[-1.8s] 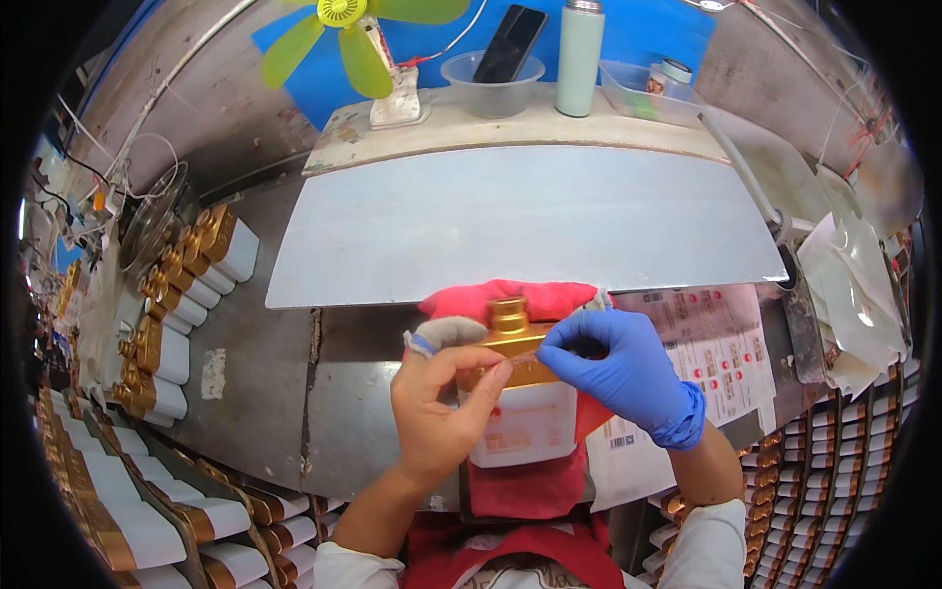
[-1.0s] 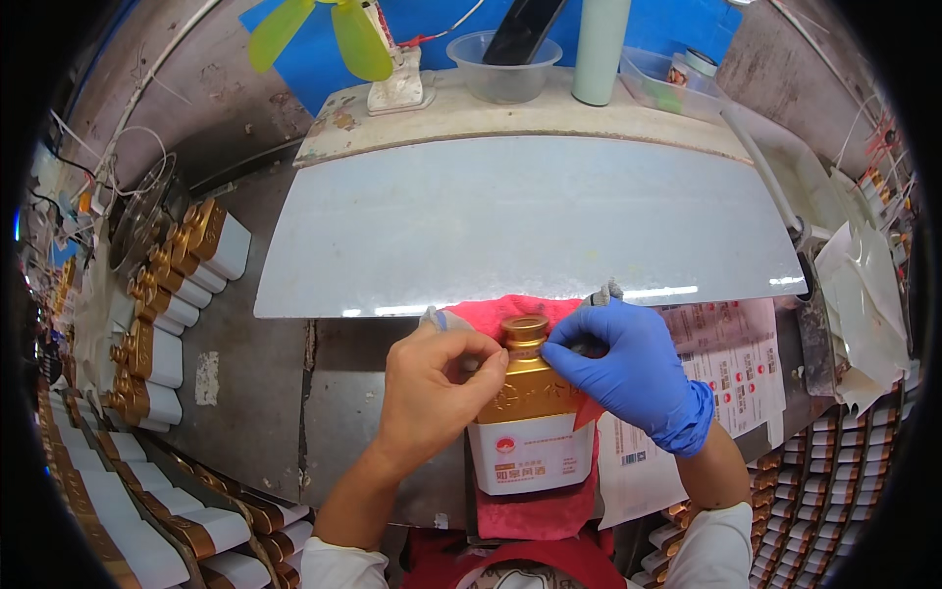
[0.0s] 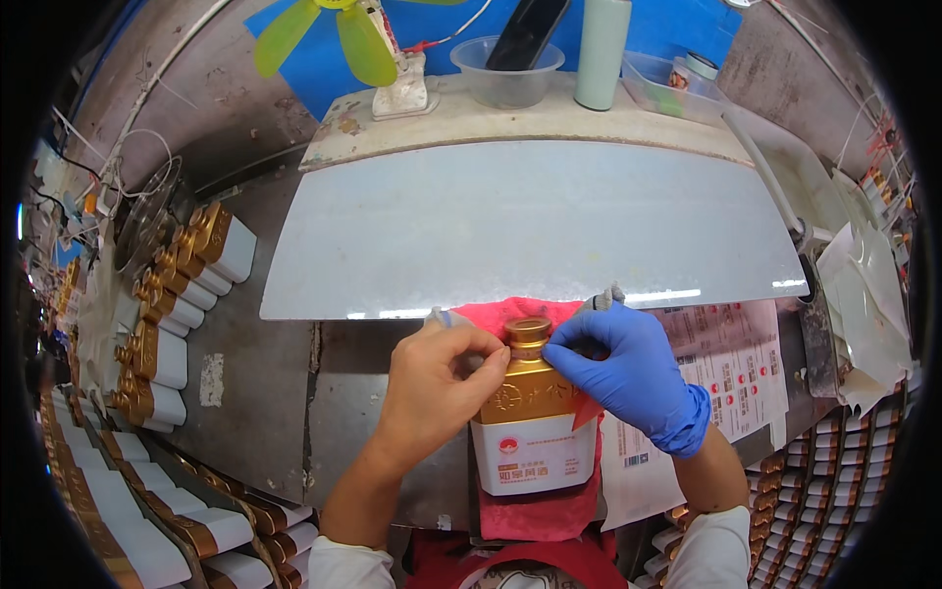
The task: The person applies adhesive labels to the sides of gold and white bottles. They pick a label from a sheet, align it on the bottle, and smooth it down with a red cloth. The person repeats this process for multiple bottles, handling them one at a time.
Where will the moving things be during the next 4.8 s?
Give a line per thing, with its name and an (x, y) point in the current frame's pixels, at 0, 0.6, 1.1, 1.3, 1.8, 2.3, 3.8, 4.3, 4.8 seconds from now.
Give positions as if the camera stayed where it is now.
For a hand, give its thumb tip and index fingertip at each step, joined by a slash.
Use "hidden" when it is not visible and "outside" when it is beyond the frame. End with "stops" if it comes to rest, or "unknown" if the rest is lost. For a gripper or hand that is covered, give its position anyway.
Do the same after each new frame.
gold and white labeled bottle: (533, 417) (533, 417) (531, 418) (531, 415) (526, 415) (524, 412) (538, 440) stops
red scraper card: (587, 409) (590, 409) (599, 408) (616, 403) hidden hidden (631, 458) (601, 459) (659, 422)
left hand: (501, 355)/(495, 352) (488, 343)/(483, 313) (517, 355)/(521, 322) (510, 360)/(518, 324) (510, 355)/(518, 320) (506, 355)/(515, 322) (499, 361)/(549, 362) (504, 375)/(563, 365) (490, 378)/(541, 355)
right hand: (554, 352)/(559, 348) (553, 351)/(557, 344) (553, 352)/(557, 343) (578, 338)/(578, 318) (563, 412)/(534, 348) (583, 371)/(573, 302) (574, 392)/(565, 348) (544, 378)/(578, 346) (583, 361)/(570, 341)

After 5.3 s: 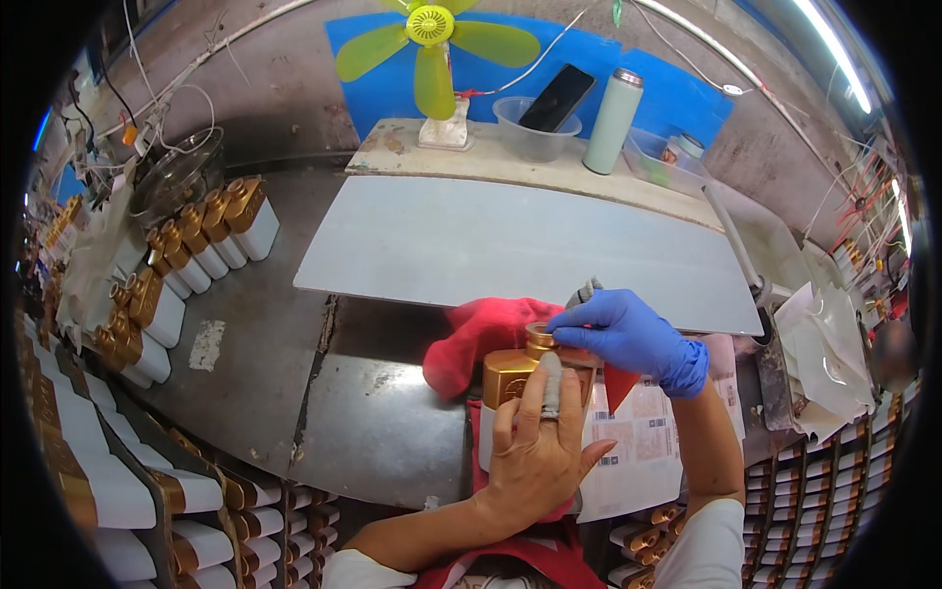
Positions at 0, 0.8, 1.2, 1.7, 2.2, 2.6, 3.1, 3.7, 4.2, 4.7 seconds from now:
gold and white labeled bottle: (533, 398) (533, 426) (532, 421) (539, 417) (527, 433) (526, 448) (596, 427) (727, 251) (720, 235) (720, 235)
red scraper card: (618, 384) (624, 433) (617, 425) (628, 435) (640, 458) (621, 470) (685, 474) (765, 269) (718, 391) hidden
left hand: (609, 439)/(567, 378) (521, 300)/(565, 328) (485, 409)/(493, 354) (559, 466)/(567, 409) (564, 469)/(566, 417) (496, 503)/(512, 468) (436, 462)/(442, 406) (382, 393)/(393, 378) (334, 337)/(340, 345) (248, 202)/(239, 187)
right hand: (563, 337)/(552, 330) (568, 388)/(556, 372) (566, 367)/(553, 355) (565, 378)/(561, 372) (577, 422)/(559, 402) (560, 456)/(556, 441) (647, 413)/(651, 399) (752, 209)/(755, 221) (692, 334)/(686, 350) (631, 444)/(623, 446)

